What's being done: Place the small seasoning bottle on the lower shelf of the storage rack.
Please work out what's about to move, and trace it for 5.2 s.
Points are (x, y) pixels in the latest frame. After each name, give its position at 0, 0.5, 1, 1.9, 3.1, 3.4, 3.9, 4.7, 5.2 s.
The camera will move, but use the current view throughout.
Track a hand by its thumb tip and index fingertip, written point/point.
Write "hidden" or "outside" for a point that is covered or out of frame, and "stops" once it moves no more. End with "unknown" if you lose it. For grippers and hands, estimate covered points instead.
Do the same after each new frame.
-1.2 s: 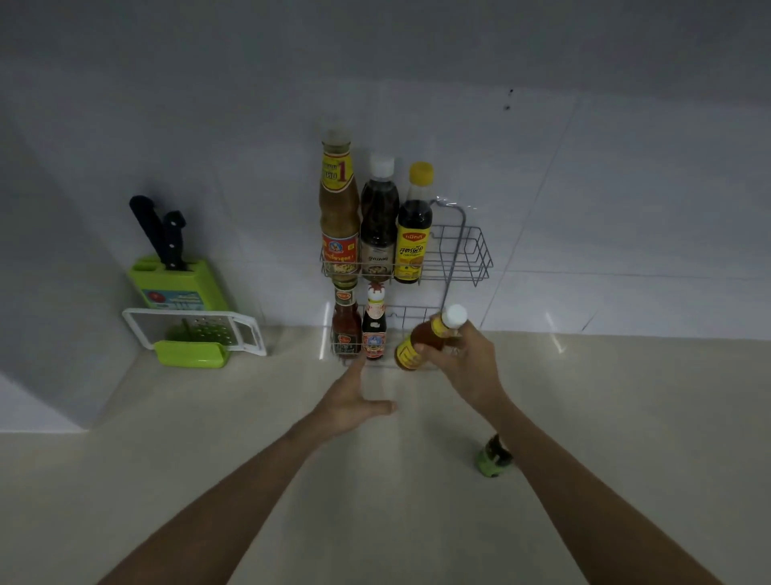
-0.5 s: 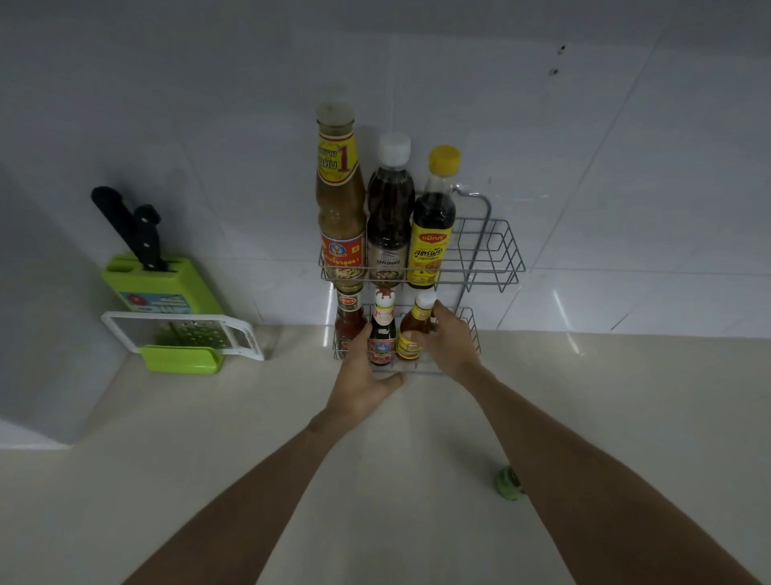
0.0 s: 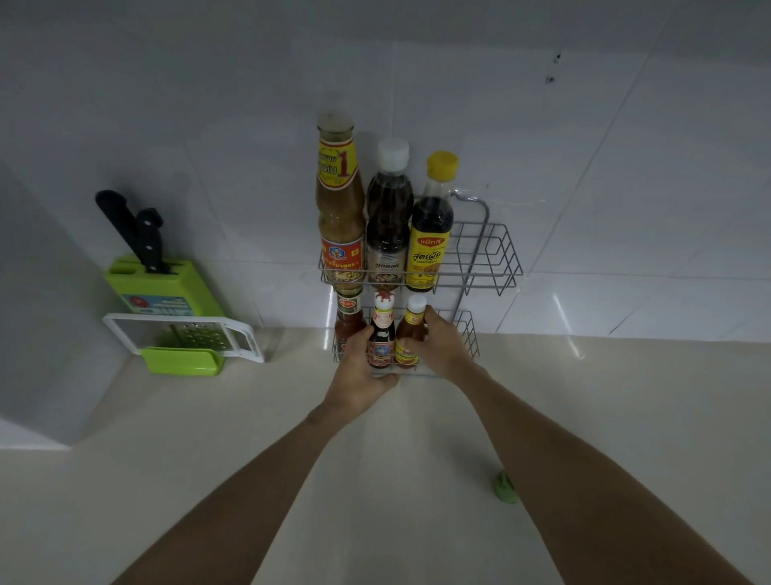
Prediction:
small dark seasoning bottle with green label: (506, 485) (506, 485) (506, 485) (489, 468) (477, 513) (478, 549) (459, 465) (457, 395) (447, 336)
green bottle cap: hidden hidden (553, 490) (539, 458) (534, 500) (551, 528) (515, 441) (482, 363) (453, 321)
left hand: (400, 380)/(377, 326) (393, 379)/(377, 334) (509, 496)/(500, 435) (522, 505)/(523, 472) (515, 551)/(533, 522) outside/(546, 575) (478, 495)/(452, 463) (461, 480)/(433, 416) (435, 386)/(412, 325)
right hand: (402, 342)/(414, 322) (437, 348)/(439, 316) (565, 485)/(552, 448) (539, 474)/(522, 437) (525, 501)/(516, 464) (530, 549)/(546, 492) (473, 427)/(494, 463) (456, 395)/(464, 372) (441, 350)/(448, 326)

